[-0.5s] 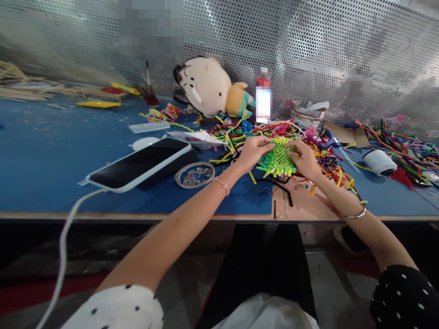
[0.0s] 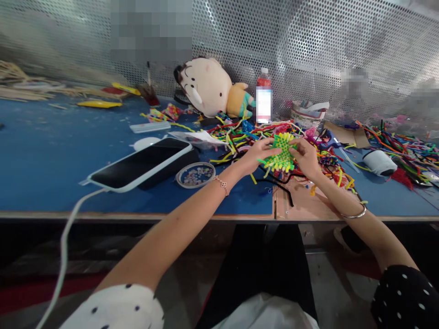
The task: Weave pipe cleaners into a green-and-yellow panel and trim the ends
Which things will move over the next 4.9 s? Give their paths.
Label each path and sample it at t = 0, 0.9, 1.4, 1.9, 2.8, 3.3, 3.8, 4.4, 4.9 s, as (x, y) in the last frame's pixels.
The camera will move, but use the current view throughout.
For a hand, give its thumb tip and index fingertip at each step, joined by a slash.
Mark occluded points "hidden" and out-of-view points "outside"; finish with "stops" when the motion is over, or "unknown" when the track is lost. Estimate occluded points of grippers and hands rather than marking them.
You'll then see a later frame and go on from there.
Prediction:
green-and-yellow woven pipe cleaner panel: (281, 154) (269, 152) (267, 149) (268, 149) (267, 154) (267, 153) (266, 154) (267, 156) (266, 151)
orange-handled scissors: hidden (295, 154) (293, 146) (295, 151) (293, 153) (292, 153) (292, 153) (291, 154) (295, 143)
left hand: (282, 153)/(279, 147) (267, 151)/(267, 140) (266, 150)/(264, 131) (267, 150)/(262, 135) (267, 154)/(266, 140) (265, 153)/(264, 142) (264, 153)/(263, 147) (265, 157)/(262, 151) (268, 150)/(261, 144)
right hand: (288, 149)/(287, 146) (299, 161)/(292, 148) (287, 154)/(288, 140) (288, 157)/(290, 146) (288, 161)/(285, 151) (287, 161)/(285, 152) (287, 162)/(284, 153) (285, 163)/(282, 153) (288, 151)/(291, 141)

